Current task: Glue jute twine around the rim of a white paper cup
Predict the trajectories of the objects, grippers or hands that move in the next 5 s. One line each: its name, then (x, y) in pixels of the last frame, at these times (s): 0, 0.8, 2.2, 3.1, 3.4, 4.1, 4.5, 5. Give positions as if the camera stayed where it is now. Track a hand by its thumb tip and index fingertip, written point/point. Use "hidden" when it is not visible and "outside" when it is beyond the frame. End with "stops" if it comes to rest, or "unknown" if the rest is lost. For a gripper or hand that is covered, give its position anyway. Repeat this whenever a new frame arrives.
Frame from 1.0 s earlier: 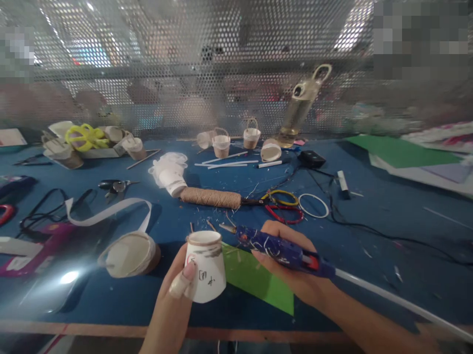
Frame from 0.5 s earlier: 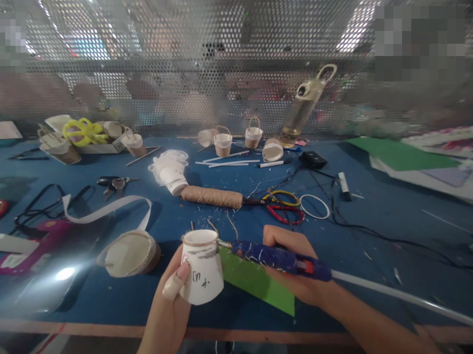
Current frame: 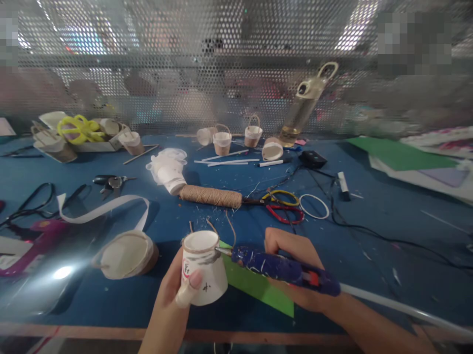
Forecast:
white printed paper cup: (205, 267) (204, 269) (213, 283) (213, 279) (213, 284) (218, 290) (221, 290) (221, 281)
blue hot glue gun: (282, 268) (284, 272) (270, 257) (293, 257) (284, 251) (269, 242) stops
left hand: (199, 262)/(203, 240) (201, 265)/(202, 240) (208, 277)/(217, 249) (209, 275)/(214, 246) (208, 280)/(219, 248) (212, 288)/(223, 251) (218, 289)/(227, 251) (210, 270)/(220, 247)
right hand: (265, 266)/(283, 267) (267, 268)/(286, 269) (247, 262)/(257, 261) (250, 276)/(267, 260) (247, 278)/(261, 258) (236, 270)/(250, 257) (236, 270)/(250, 254) (237, 267)/(250, 252)

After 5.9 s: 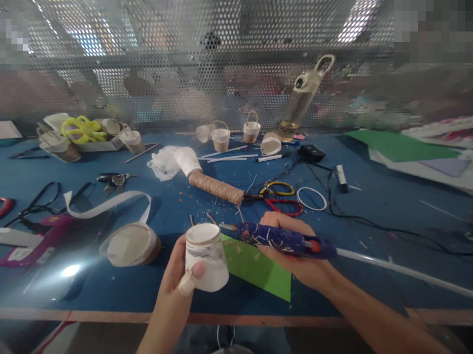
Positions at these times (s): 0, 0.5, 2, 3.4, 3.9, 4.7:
white printed paper cup: (206, 258) (204, 257) (203, 258) (215, 263) (219, 268) (225, 271)
blue hot glue gun: (282, 241) (278, 244) (277, 242) (271, 229) (265, 229) (262, 231)
left hand: (201, 252)/(199, 232) (197, 251)/(200, 232) (196, 252)/(200, 233) (215, 259)/(212, 236) (215, 262)/(216, 238) (225, 264)/(220, 237)
right hand: (257, 241)/(277, 249) (266, 248)/(282, 248) (267, 247)/(285, 247) (240, 246)/(252, 239) (238, 242)/(251, 240) (232, 257)/(249, 241)

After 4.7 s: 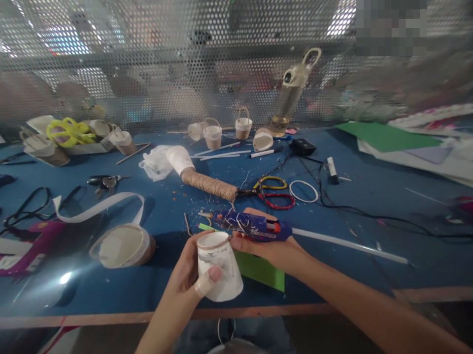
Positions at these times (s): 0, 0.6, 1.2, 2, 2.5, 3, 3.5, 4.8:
white printed paper cup: (218, 266) (215, 267) (212, 266) (213, 271) (213, 271) (202, 263) (193, 261) (191, 261)
blue hot glue gun: (253, 225) (251, 229) (253, 230) (257, 237) (258, 241) (264, 232) (265, 243) (267, 240)
left hand: (218, 259)/(213, 233) (223, 261)/(209, 224) (217, 257)/(212, 235) (214, 258)/(219, 238) (217, 260)/(217, 237) (198, 250)/(201, 225) (182, 247)/(190, 226) (183, 247)/(189, 230)
right hand: (224, 252)/(241, 235) (224, 254)/(238, 239) (227, 255)/(236, 237) (228, 264)/(242, 247) (230, 264)/(240, 248) (236, 243)/(250, 241) (246, 250)/(261, 250) (257, 245)/(270, 244)

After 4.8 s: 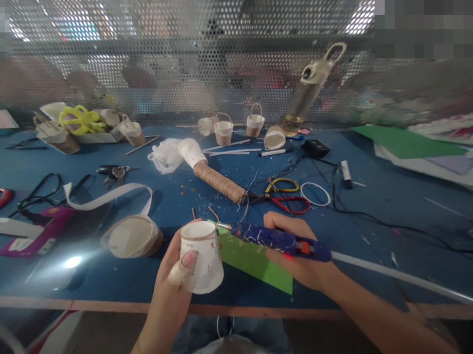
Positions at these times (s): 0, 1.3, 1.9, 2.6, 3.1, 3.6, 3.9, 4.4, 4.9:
white printed paper cup: (201, 257) (213, 264) (219, 271) (223, 276) (223, 265) (214, 258) (214, 258) (205, 255) (204, 256)
blue hot glue gun: (279, 241) (269, 228) (264, 229) (269, 231) (270, 240) (272, 236) (266, 233) (286, 247) (280, 250)
left hand: (194, 242)/(199, 226) (209, 251)/(212, 230) (215, 259)/(220, 236) (215, 251)/(220, 229) (229, 261)/(219, 231) (217, 252)/(206, 225) (219, 253)/(206, 225) (208, 245)/(199, 222) (208, 248)/(197, 223)
right hand: (267, 246)/(283, 246) (240, 247)/(254, 240) (237, 249)/(251, 241) (241, 258)/(250, 238) (243, 250)/(256, 248) (241, 261)/(256, 243) (237, 254)/(253, 243) (259, 246)/(279, 253) (266, 247)/(284, 252)

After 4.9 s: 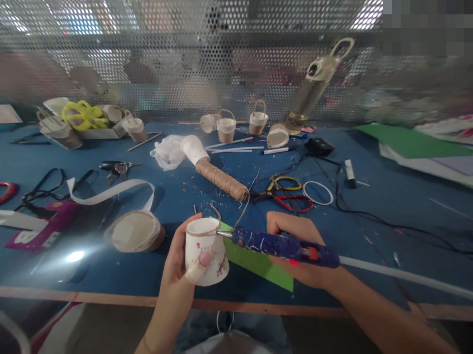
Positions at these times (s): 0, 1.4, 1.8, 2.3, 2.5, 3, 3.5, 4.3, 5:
white printed paper cup: (206, 252) (216, 253) (220, 259) (214, 255) (214, 253) (216, 257) (219, 259) (222, 259) (207, 256)
blue hot glue gun: (282, 247) (291, 232) (277, 227) (283, 230) (285, 228) (278, 223) (273, 222) (273, 228) (277, 225)
spool of jute twine: (222, 179) (222, 179) (222, 179) (222, 179) (222, 179) (222, 179) (222, 179) (222, 179) (215, 188)
left hand: (210, 244)/(199, 219) (226, 256)/(206, 223) (237, 265)/(216, 229) (229, 257)/(208, 225) (227, 255)/(206, 224) (224, 257)/(210, 224) (229, 260)/(216, 225) (232, 258)/(220, 223) (203, 244)/(209, 224)
right hand: (267, 244)/(286, 249) (261, 228)/(273, 235) (247, 237)/(250, 225) (247, 247)/(259, 234) (249, 243)/(260, 235) (243, 247)/(255, 236) (241, 246)/(253, 232) (241, 253)/(254, 239) (244, 253)/(252, 242)

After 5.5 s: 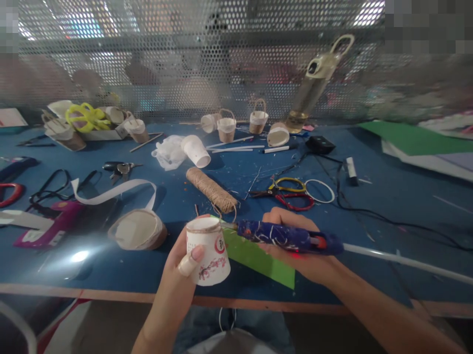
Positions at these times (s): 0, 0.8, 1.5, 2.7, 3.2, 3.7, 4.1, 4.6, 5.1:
white printed paper cup: (207, 251) (207, 248) (205, 250) (214, 257) (213, 255) (215, 261) (216, 264) (223, 257) (221, 250)
blue hot glue gun: (285, 237) (281, 251) (281, 246) (266, 223) (285, 224) (276, 223) stops
left hand: (203, 239)/(208, 221) (210, 242)/(198, 220) (207, 242)/(200, 220) (211, 247)/(213, 225) (212, 246)/(212, 225) (211, 252)/(217, 228) (212, 251)/(221, 228) (213, 240)/(222, 227) (208, 234)/(214, 224)
right hand: (254, 242)/(278, 244) (261, 252)/(286, 249) (266, 246)/(288, 247) (241, 238)/(251, 227) (247, 242)/(261, 233) (245, 240)/(256, 232) stops

